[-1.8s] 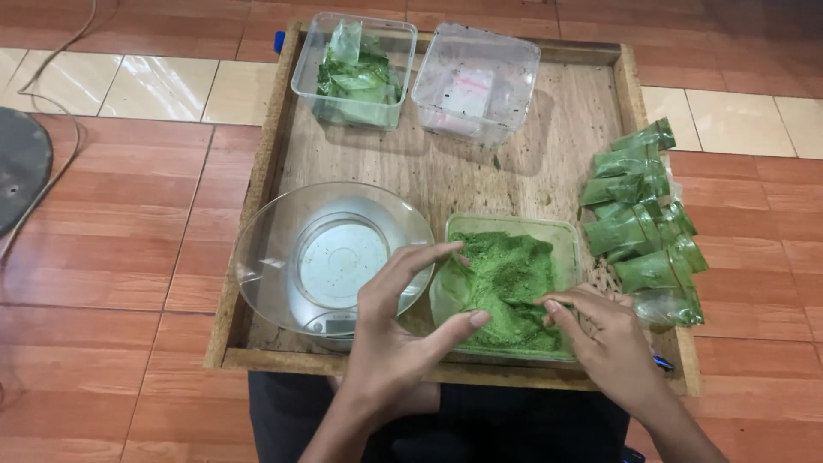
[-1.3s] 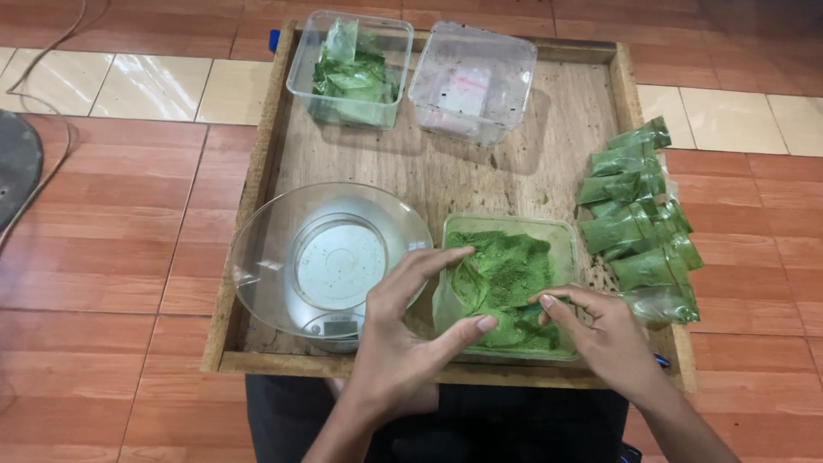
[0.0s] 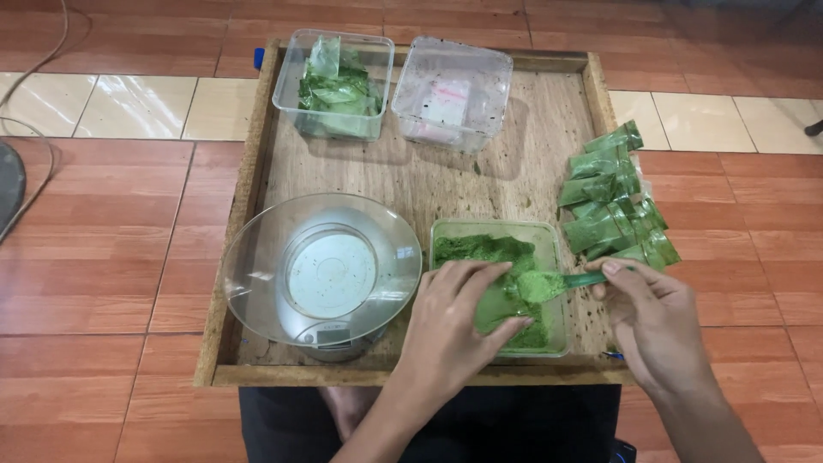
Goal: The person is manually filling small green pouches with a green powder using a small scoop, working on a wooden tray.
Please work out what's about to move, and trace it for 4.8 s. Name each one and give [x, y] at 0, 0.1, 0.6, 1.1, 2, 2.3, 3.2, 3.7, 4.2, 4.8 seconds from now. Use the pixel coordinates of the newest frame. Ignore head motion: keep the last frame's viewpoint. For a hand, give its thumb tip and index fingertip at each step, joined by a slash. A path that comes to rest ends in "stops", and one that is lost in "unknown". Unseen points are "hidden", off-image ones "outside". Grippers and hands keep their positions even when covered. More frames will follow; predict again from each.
small clear pouch with green powder: [496, 302] [498, 304] [493, 306] [491, 313] [492, 319] [501, 323] [519, 330] [512, 330] [521, 337] [522, 338]
green plastic spoon: [572, 282] [572, 287] [561, 308] [563, 314] [565, 320] [577, 326] [590, 330] [583, 336] [589, 349] [591, 354]
left hand: [527, 323]/[509, 263] [529, 325]/[512, 267] [527, 325]/[510, 275] [523, 329]/[510, 282] [519, 332]/[511, 288] [532, 337]/[522, 292] [546, 341]/[537, 300] [537, 342]/[531, 301] [538, 349]/[541, 309] [536, 348]/[536, 313]
right hand: [607, 272]/[597, 263] [600, 280]/[586, 271] [578, 322]/[566, 311] [584, 324]/[571, 308] [584, 334]/[574, 324] [594, 336]/[590, 323] [609, 341]/[603, 324] [596, 344]/[591, 328] [604, 360]/[599, 345] [607, 369]/[600, 353]

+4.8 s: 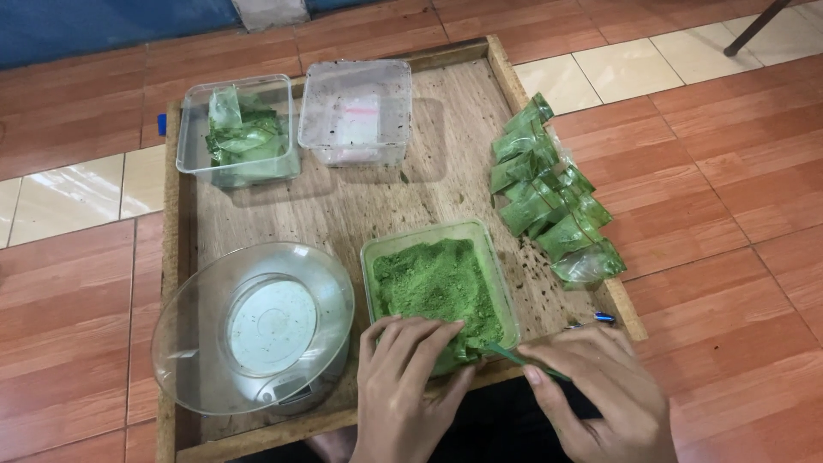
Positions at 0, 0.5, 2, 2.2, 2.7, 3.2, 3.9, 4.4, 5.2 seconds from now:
small clear pouch with green powder: [454, 351] [449, 354] [443, 358] [445, 357] [447, 358] [428, 354] [365, 365] [374, 341] [355, 314]
green plastic spoon: [512, 356] [510, 361] [505, 362] [508, 362] [508, 364] [484, 353] [491, 277] [463, 277] [448, 305]
left hand: [474, 357]/[459, 324] [471, 360]/[454, 329] [465, 359]/[451, 332] [467, 359]/[452, 331] [471, 359]/[455, 330] [448, 363]/[432, 324] [391, 384]/[364, 333] [358, 369]/[368, 312] [330, 322]/[362, 281]
right hand: [528, 368]/[521, 352] [525, 370]/[519, 355] [515, 369]/[512, 359] [519, 366]/[513, 358] [520, 372]/[516, 362] [498, 372]/[492, 359] [503, 289]/[498, 275] [458, 280]/[458, 271] [460, 312]/[453, 304]

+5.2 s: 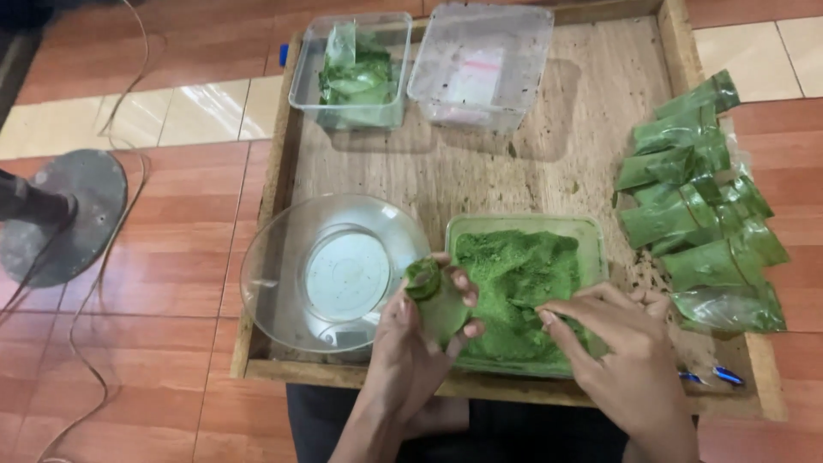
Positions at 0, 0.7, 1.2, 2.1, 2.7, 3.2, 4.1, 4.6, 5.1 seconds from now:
small clear pouch with green powder: [435, 300] [461, 287] [505, 304] [422, 295] [416, 305] [405, 305] [449, 325] [497, 327] [458, 311]
green plastic spoon: [536, 313] [601, 292] [617, 286] [571, 340] [565, 327] [550, 330] [602, 317] [584, 333] [613, 313]
left hand: [407, 303]/[448, 265] [478, 312]/[470, 256] [530, 327]/[513, 262] [398, 302]/[437, 257] [376, 283]/[437, 263] [358, 288]/[425, 263] [476, 353]/[463, 285] [520, 351]/[514, 292] [456, 327]/[479, 288]
right hand: [548, 325]/[541, 313] [630, 286]/[627, 272] [660, 283]/[652, 275] [568, 335]/[565, 326] [575, 331]/[570, 323] [561, 331]/[554, 321] [630, 311]/[627, 299] [600, 340]/[592, 328] [646, 329]/[637, 314]

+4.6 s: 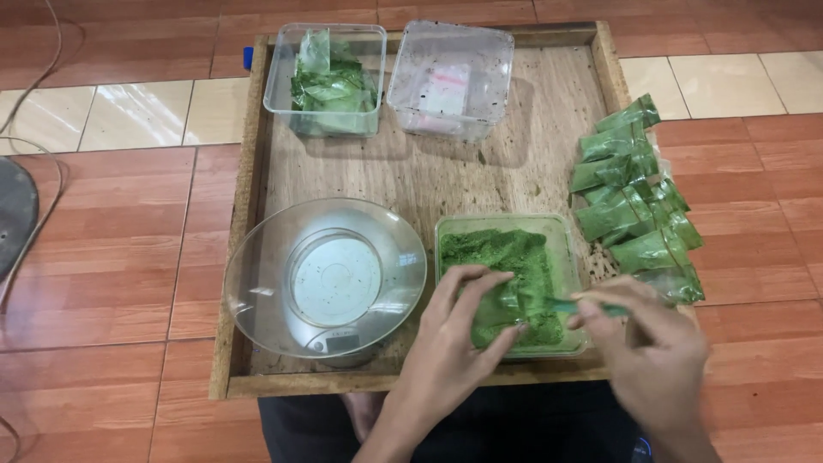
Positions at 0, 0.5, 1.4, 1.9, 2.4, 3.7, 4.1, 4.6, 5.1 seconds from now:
small clear pouch with green powder: [496, 307] [466, 294] [437, 299] [446, 290] [468, 296] [453, 283] [454, 288] [455, 291] [470, 304]
green plastic spoon: [568, 306] [590, 287] [537, 302] [548, 292] [567, 285] [536, 306] [536, 300] [551, 299] [570, 290]
left hand: [518, 327]/[510, 274] [467, 308]/[482, 273] [438, 318]/[449, 266] [466, 310]/[458, 254] [497, 320]/[479, 261] [458, 300]/[465, 257] [473, 312]/[463, 250] [475, 315]/[461, 257] [502, 328]/[484, 268]
right hand: [582, 310]/[574, 302] [619, 297]/[610, 286] [548, 303]/[544, 291] [565, 292]/[556, 285] [597, 282]/[589, 270] [546, 304]/[542, 294] [548, 301]/[542, 296] [572, 292]/[565, 284] [592, 287]/[587, 275]

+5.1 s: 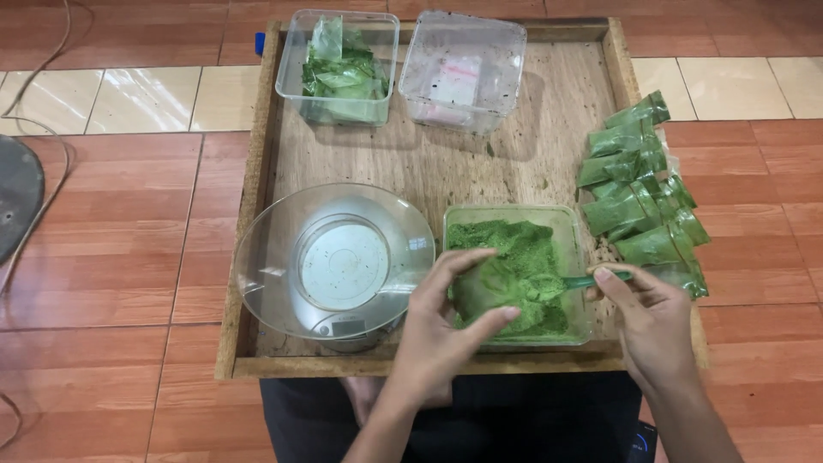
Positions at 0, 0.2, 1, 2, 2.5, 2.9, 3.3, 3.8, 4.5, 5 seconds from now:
small clear pouch with green powder: [480, 289] [503, 292] [482, 298] [469, 276] [472, 282] [483, 289] [507, 292] [495, 293] [461, 286] [494, 294]
green plastic spoon: [576, 282] [600, 273] [613, 272] [541, 296] [573, 277] [597, 269] [575, 283] [626, 268] [546, 292] [580, 278]
left hand: [512, 313]/[495, 254] [527, 313]/[511, 257] [515, 313]/[504, 265] [489, 296]/[478, 248] [498, 307]/[482, 251] [521, 314]/[498, 256] [534, 313]/[517, 259] [514, 316]/[502, 265] [439, 276]/[474, 247] [523, 313]/[511, 261]
right hand: [599, 279]/[593, 267] [631, 270]/[626, 256] [646, 269]/[637, 262] [548, 293]/[541, 291] [596, 269]/[590, 257] [627, 264]/[621, 253] [597, 282]/[588, 281] [659, 263]/[653, 254] [554, 293]/[546, 288] [610, 272]/[603, 263]

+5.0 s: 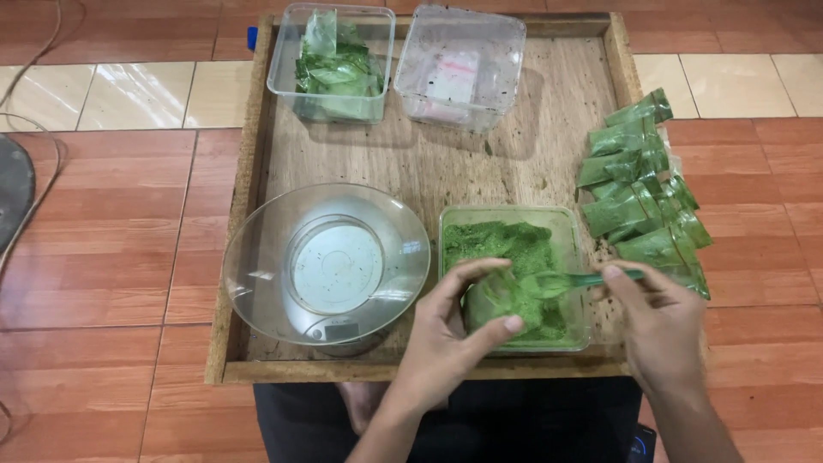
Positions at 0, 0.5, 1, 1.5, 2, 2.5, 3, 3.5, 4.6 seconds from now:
small clear pouch with green powder: [490, 298] [517, 304] [366, 234] [342, 208] stops
green plastic spoon: [579, 280] [572, 314] [622, 286] [570, 295] [581, 290] [632, 292] [653, 267] [627, 254] [620, 275]
left hand: [519, 320]/[508, 265] [547, 321]/[530, 266] [403, 238]/[368, 208] [372, 210]/[318, 185] [420, 340]/[394, 312] [442, 336]/[441, 320] [384, 296]/[392, 291] [421, 300]/[427, 295] [450, 352]/[455, 346]
right hand: [610, 275]/[603, 266] [585, 320]/[582, 309] [658, 280]/[646, 281] [598, 289]/[590, 282] [603, 285]/[602, 281] [659, 300]/[653, 299] [679, 277]/[675, 266] [665, 257]/[658, 265] [658, 263]/[648, 263]

